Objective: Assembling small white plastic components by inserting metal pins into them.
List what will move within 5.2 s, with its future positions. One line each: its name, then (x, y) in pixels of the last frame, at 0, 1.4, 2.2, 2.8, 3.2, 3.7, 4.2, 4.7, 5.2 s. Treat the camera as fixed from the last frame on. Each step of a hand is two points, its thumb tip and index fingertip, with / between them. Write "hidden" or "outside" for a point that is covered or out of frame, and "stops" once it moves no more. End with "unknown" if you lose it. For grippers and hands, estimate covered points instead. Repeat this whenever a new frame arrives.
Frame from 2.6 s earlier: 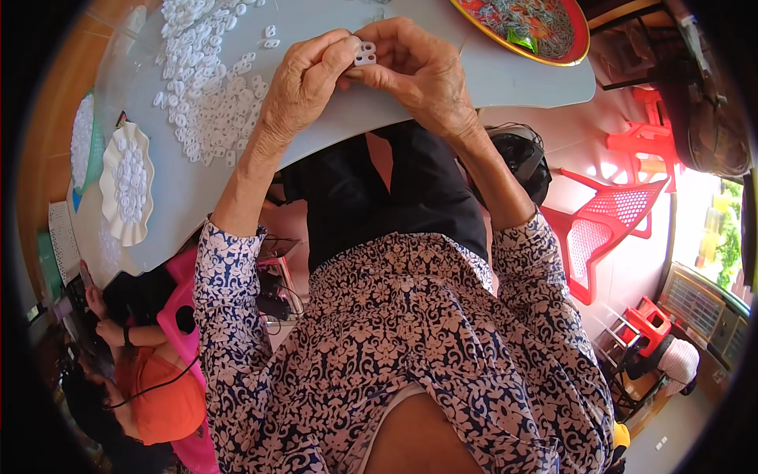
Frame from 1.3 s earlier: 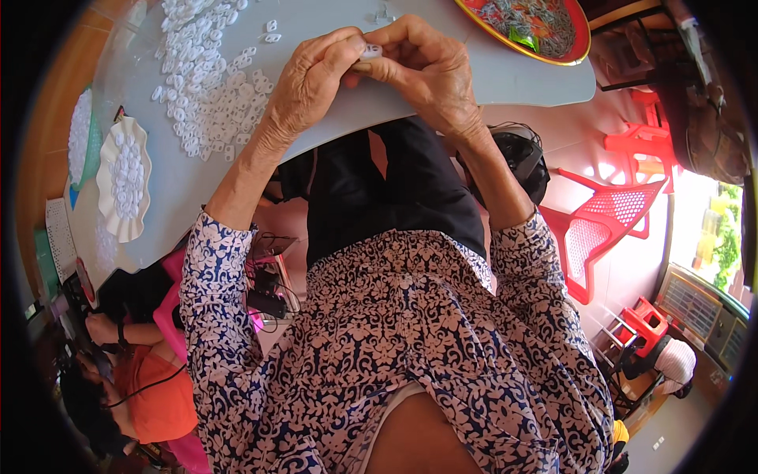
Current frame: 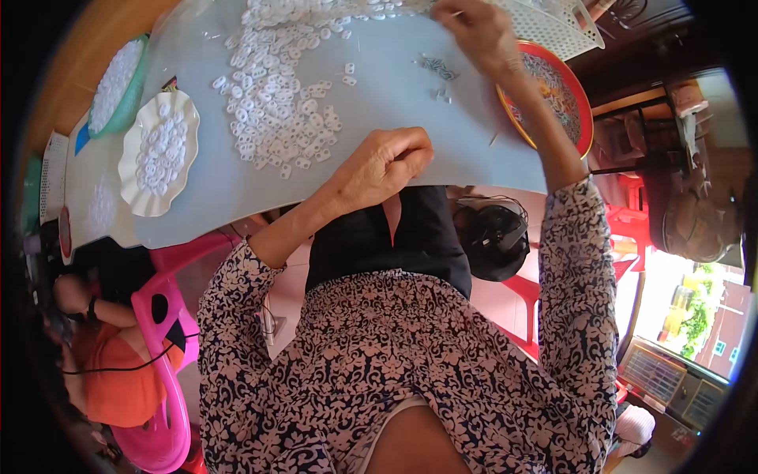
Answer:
small white plastic piece: (349, 69) (407, 98) (415, 122) (423, 131) (421, 129) (424, 130) (419, 128) stops
left hand: (429, 156)/(423, 161) (405, 104)/(412, 111) (418, 122)/(414, 134) (424, 131)/(418, 140) (425, 131)/(417, 140) (426, 133)/(418, 141) (423, 130)/(415, 137) (421, 129)/(413, 138) (416, 125)/(412, 137)
right hand: (444, 16)/(443, 11) (425, 107)/(415, 92) (462, 71)/(459, 66) (447, 68)/(445, 67) (444, 86)/(439, 82) (440, 88)/(439, 86) (448, 80)/(444, 74) (442, 81)/(443, 77) (442, 138)/(439, 136)

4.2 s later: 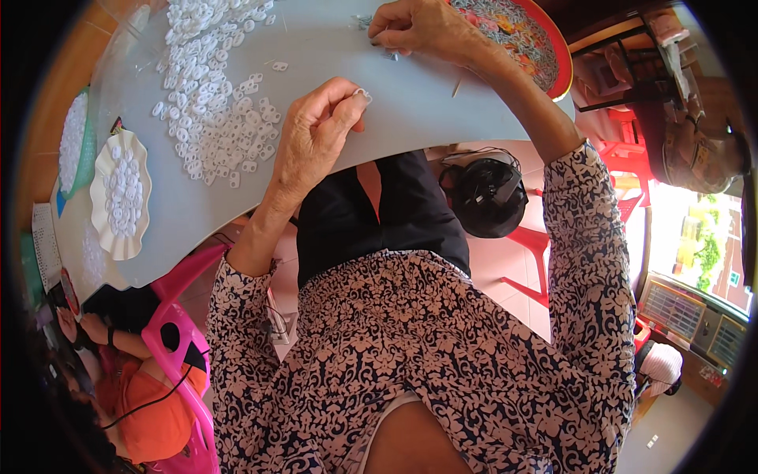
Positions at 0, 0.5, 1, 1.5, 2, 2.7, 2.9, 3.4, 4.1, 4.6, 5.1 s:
left hand: (364, 97)/(360, 106) (361, 97)/(358, 108) (355, 94)/(357, 107) (353, 89)/(353, 102) (330, 102)/(352, 117) (339, 106)/(357, 119) (370, 91)/(370, 101) (357, 95)/(355, 110) (361, 97)/(357, 109) (355, 95)/(354, 108) (352, 94)/(353, 106)
right hand: (385, 36)/(380, 31) (379, 40)/(380, 34) (392, 100)/(389, 99) (400, 83)/(405, 79) (374, 218)/(371, 205) (375, 182)/(380, 194) (391, 172)/(396, 192) (413, 62)/(413, 53) (378, 32)/(388, 28) (372, 58)/(368, 59) (364, 54)/(370, 46)

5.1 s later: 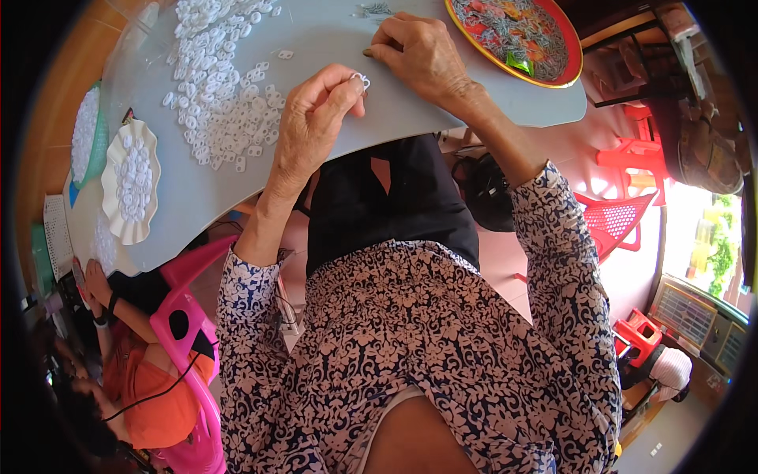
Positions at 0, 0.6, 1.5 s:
right hand: (371, 43)/(377, 36) (377, 69)/(368, 43) (376, 74)/(377, 50)

